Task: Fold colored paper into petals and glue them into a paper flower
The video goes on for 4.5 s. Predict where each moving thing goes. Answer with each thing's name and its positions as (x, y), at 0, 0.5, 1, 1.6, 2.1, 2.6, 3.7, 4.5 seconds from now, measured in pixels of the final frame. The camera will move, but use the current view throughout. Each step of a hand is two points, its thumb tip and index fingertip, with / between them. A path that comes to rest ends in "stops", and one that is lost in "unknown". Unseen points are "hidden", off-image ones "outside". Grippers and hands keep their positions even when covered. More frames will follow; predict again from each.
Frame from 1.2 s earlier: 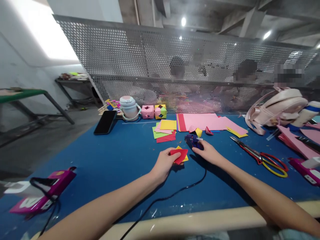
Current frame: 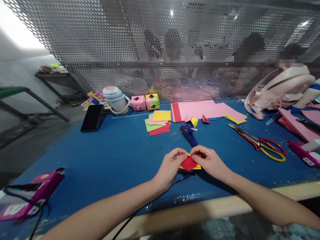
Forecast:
blue hot glue gun: (189, 134) (189, 134) (189, 134) (189, 134) (189, 134) (189, 134) (201, 135) (195, 150)
red and yellow paper petal: (190, 163) (191, 166) (191, 167) (190, 160) (190, 164) (190, 166) (179, 148) (180, 150)
left hand: (188, 155)/(187, 156) (191, 159)/(191, 158) (190, 158)/(190, 161) (187, 160)/(183, 161) (191, 158)/(190, 158) (191, 158)/(190, 162) (178, 143)/(178, 146) (180, 144)/(181, 145)
right hand: (193, 156)/(190, 157) (193, 158)/(193, 156) (193, 156)/(192, 161) (193, 154)/(192, 157) (191, 155)/(191, 160) (192, 154)/(192, 159) (200, 144)/(197, 144) (194, 157)/(197, 157)

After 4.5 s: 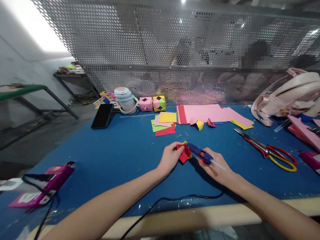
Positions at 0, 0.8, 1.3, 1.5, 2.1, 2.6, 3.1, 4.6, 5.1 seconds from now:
blue hot glue gun: (201, 153) (200, 154) (200, 154) (201, 154) (201, 154) (200, 155) (201, 153) (202, 152) (201, 142)
right hand: (199, 160)/(202, 160) (200, 160)/(202, 160) (200, 159)/(203, 160) (201, 160)/(204, 160) (201, 160)/(203, 160) (201, 161)/(202, 161) (201, 160)/(204, 160) (202, 158)/(204, 159) (200, 145)/(200, 144)

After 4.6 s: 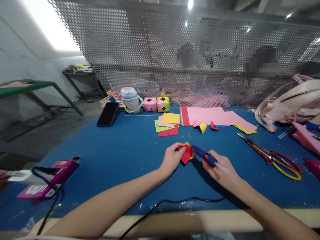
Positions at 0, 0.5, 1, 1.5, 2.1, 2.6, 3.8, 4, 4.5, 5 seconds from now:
blue hot glue gun: (205, 155) (204, 144) stops
red and yellow paper petal: (186, 153) (186, 152) (191, 160) (194, 162) (194, 166) (193, 168) (193, 165) (194, 166) (191, 157) (187, 154)
left hand: (186, 148)/(188, 148) (186, 146)/(186, 146) (193, 153)/(192, 153) (192, 155)/(191, 155) (193, 158)/(193, 159) (194, 158)/(194, 160) (191, 160)/(189, 160) (191, 162)/(189, 161) (186, 157)/(183, 155) (188, 156)/(189, 148)
right hand: (204, 161)/(206, 162) (203, 148)/(203, 147) (196, 156)/(196, 153) (197, 156)/(194, 156) (196, 158)/(196, 157) (196, 157)/(195, 158) (195, 159)/(192, 163) (196, 160)/(193, 163) (229, 169)/(224, 173) (202, 147)/(202, 146)

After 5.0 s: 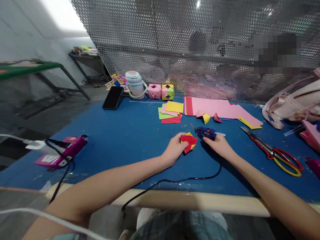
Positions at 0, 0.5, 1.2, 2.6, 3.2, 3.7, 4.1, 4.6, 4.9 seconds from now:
blue hot glue gun: (206, 134) (208, 146) (206, 149) stops
right hand: (204, 138)/(204, 137) (205, 152)/(209, 155) (205, 154)/(208, 156) (206, 155)/(210, 157) stops

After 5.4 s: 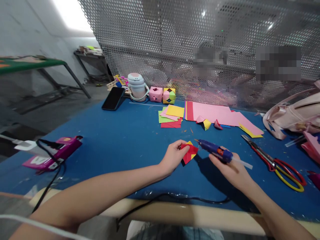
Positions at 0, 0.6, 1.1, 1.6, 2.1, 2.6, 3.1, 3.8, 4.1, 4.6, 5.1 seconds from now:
blue hot glue gun: (216, 151) (213, 143) stops
red and yellow paper petal: (190, 152) (188, 152) (193, 161) (195, 164) (195, 166) (195, 165) (198, 164) (195, 164) (197, 164) (234, 120) (228, 130)
left hand: (191, 147)/(191, 148) (189, 146)/(189, 147) (196, 154)/(196, 155) (194, 154)/(194, 156) (195, 156)/(196, 159) (195, 155)/(195, 158) (193, 158)/(192, 160) (194, 159)/(190, 161) (197, 159)/(191, 161) (201, 164)/(200, 162) (200, 164)/(200, 168)
right hand: (211, 156)/(214, 161) (214, 152)/(218, 153) (197, 155)/(195, 154) (199, 157)/(196, 156) (198, 157)/(199, 158) (198, 156)/(197, 153) (199, 157)/(196, 155) (201, 158)/(198, 163) (201, 159)/(199, 164) (240, 123)/(235, 123) (233, 143)/(227, 138)

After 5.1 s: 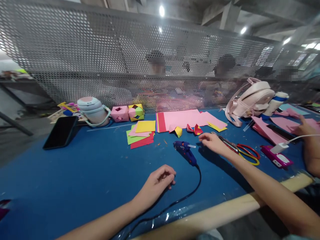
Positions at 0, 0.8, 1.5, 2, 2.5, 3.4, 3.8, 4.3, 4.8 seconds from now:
blue hot glue gun: (185, 151) (163, 144) (101, 139) (100, 142) stops
red and yellow paper petal: (198, 130) (198, 130) (198, 130) (198, 130) (198, 130) (189, 133) (186, 145) (192, 142) (192, 148)
pink and red paper petal: (190, 129) (190, 129) (190, 129) (190, 129) (190, 129) (187, 130) (181, 142) (176, 146) (169, 152)
left hand: (174, 175)/(176, 178) (128, 207)/(141, 203) (19, 237)/(58, 214) unknown
right hand: (203, 141)/(198, 138) (162, 153)/(168, 154) (96, 146)/(101, 150) (122, 162)/(123, 160) (203, 140)/(201, 138) (190, 131)/(189, 133) (187, 142)/(186, 143) (193, 139)/(194, 141) (195, 157)/(194, 152)

